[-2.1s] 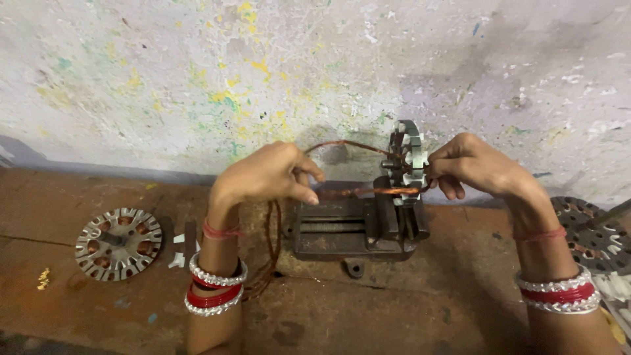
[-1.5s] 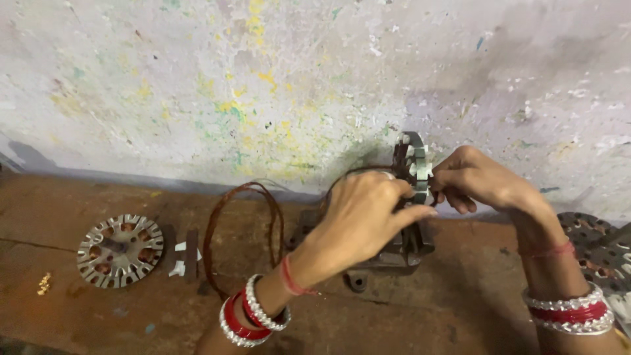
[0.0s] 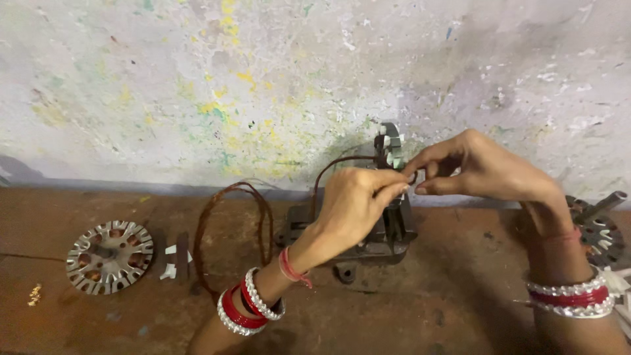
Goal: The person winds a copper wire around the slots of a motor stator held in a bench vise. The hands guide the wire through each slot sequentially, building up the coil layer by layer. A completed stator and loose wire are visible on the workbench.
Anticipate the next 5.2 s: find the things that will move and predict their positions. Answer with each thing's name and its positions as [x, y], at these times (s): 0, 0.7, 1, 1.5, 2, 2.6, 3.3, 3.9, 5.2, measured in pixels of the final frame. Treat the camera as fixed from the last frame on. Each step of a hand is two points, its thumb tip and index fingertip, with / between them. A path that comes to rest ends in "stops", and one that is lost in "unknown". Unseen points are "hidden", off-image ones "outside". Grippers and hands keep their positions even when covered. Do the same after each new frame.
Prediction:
copper wire coil: [353, 170] [372, 177] [375, 178] [369, 177] [371, 175] [372, 174] [366, 171] stops
left hand: [405, 186]/[406, 178] [394, 175]/[396, 169] [404, 173]/[401, 165] [398, 173]/[396, 166] [395, 168]/[391, 162] [392, 168]/[389, 163] [388, 168]/[386, 162] [386, 169]/[386, 162] [382, 167]/[383, 162]
right hand: [421, 192]/[406, 175] [420, 175]/[412, 173] [418, 173]/[411, 168] [416, 172]/[407, 167] [420, 170]/[412, 163] [420, 168]/[416, 162] [424, 167]/[418, 161] [423, 168]/[417, 162] [432, 147]/[423, 144]

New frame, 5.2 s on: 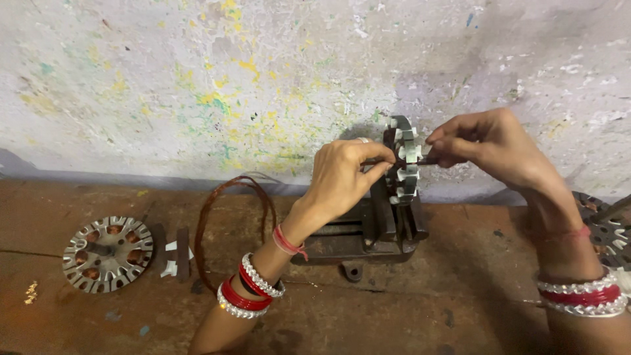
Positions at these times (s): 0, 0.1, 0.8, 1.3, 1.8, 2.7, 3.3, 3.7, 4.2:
copper wire coil: [371, 164] [369, 164] [370, 164] [369, 164] [368, 163] [359, 159] [353, 171] [358, 174] [350, 196]
left hand: [389, 164]/[390, 158] [388, 164]/[389, 158] [386, 166]/[387, 159] [387, 169]/[387, 161] [380, 168]/[376, 167] [355, 173]/[353, 174] [329, 157]/[326, 159] [366, 158]/[379, 147] [378, 178]/[395, 171]
right hand: [441, 143]/[430, 140] [439, 150]/[431, 149] [435, 138]/[426, 138] [400, 164]/[399, 119] [402, 162]/[401, 122] [382, 164]/[392, 151] [388, 173]/[385, 168] [385, 171]/[389, 178] [362, 205]/[359, 193]

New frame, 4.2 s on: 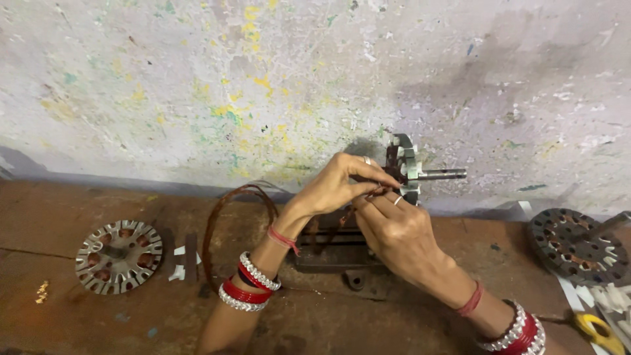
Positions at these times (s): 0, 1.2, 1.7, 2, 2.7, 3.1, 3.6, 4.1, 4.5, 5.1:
left hand: [378, 189]/[394, 183] [388, 171]/[389, 171] [389, 173]/[387, 171] [390, 171]/[390, 170] [389, 171]/[393, 168] [388, 172]/[391, 169] [391, 179]/[394, 169] [394, 186]/[392, 169] [396, 186]/[395, 168] [389, 176]/[391, 170]
right hand: [363, 214]/[360, 203] [419, 165]/[413, 160] [419, 174]/[413, 163] [418, 171]/[412, 164] [418, 170]/[412, 165] [417, 170]/[411, 166] [417, 175]/[412, 165] [420, 190]/[414, 164] [420, 190]/[413, 165] [417, 173]/[411, 165]

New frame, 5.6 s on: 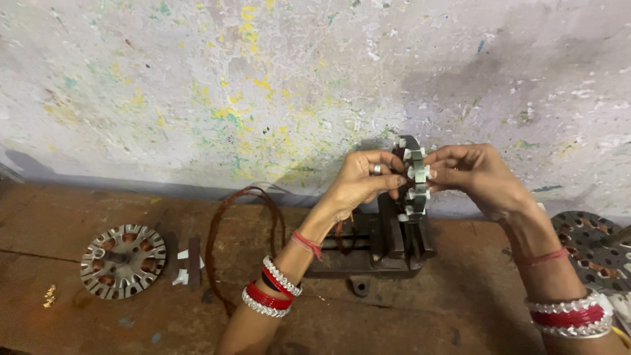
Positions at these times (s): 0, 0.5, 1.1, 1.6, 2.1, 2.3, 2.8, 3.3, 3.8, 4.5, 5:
copper wire coil: [359, 212] [355, 211] [364, 179] [359, 194] [347, 231] [353, 237] [383, 237] [419, 218] [426, 213] [419, 216] [420, 218]
left hand: [401, 180]/[403, 172] [396, 181]/[401, 168] [361, 181]/[368, 177] [356, 217]/[350, 221] [378, 203]/[406, 195] [380, 213]/[401, 202] [380, 191]/[391, 187] [386, 177]/[391, 175] [397, 170]/[400, 163] [398, 171]/[402, 162] [398, 175]/[401, 167]
right hand: [432, 180]/[425, 166] [432, 180]/[425, 165] [427, 173]/[424, 170] [374, 226]/[369, 195] [370, 227]/[371, 217] [366, 232]/[364, 227] [397, 206]/[390, 201] [430, 171]/[426, 166] [437, 166]/[432, 158] [432, 167]/[427, 159] [437, 171]/[431, 165]

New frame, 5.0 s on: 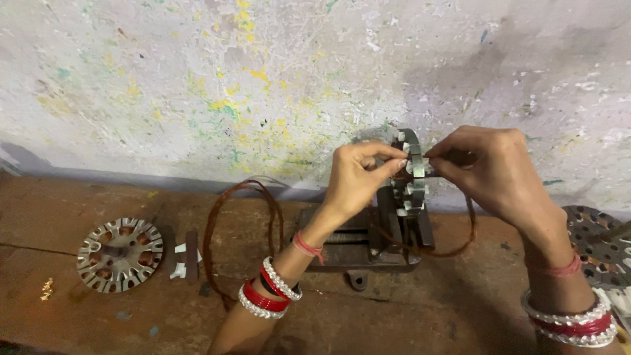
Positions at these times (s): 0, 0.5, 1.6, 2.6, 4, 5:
copper wire coil: [422, 208] [420, 209] [426, 209] [422, 208] [410, 212] [426, 206]
left hand: [400, 164]/[403, 156] [398, 165]/[400, 157] [395, 166]/[389, 160] [396, 165]/[398, 167] [395, 156]/[399, 168] [394, 160]/[396, 175]
right hand: [439, 160]/[434, 154] [438, 164]/[434, 156] [445, 168]/[442, 162] [446, 169]/[447, 164] [439, 171]/[433, 168] [436, 166]/[433, 170]

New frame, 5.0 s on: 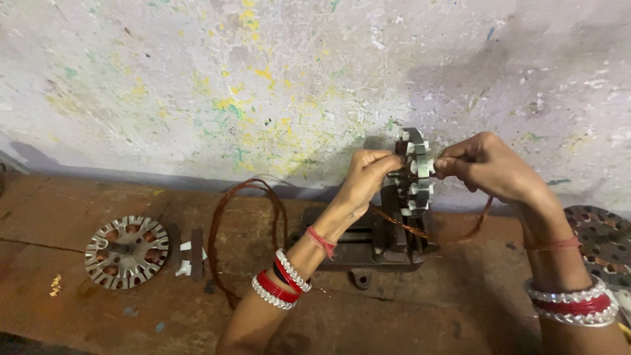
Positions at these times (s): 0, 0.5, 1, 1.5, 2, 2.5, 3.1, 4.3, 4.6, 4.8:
copper wire coil: [430, 205] [426, 206] [422, 206] [421, 208] [423, 208] [428, 208] [420, 208] [411, 213] [395, 204] [393, 200]
left hand: [398, 159]/[400, 174] [395, 157]/[399, 162] [395, 166]/[397, 161] [398, 162]/[390, 181] [398, 158]/[397, 174] [393, 159]/[393, 168] [388, 148]/[385, 162] [436, 184]/[434, 179] [422, 182]/[427, 172] [417, 177]/[425, 170]
right hand: [440, 165]/[437, 169] [441, 172]/[433, 164] [439, 163]/[429, 154] [438, 163]/[425, 158] [436, 165]/[423, 162] [444, 164]/[429, 161] [443, 172]/[441, 167] [451, 193]/[448, 195] [442, 175]/[437, 163] [440, 171]/[434, 166]

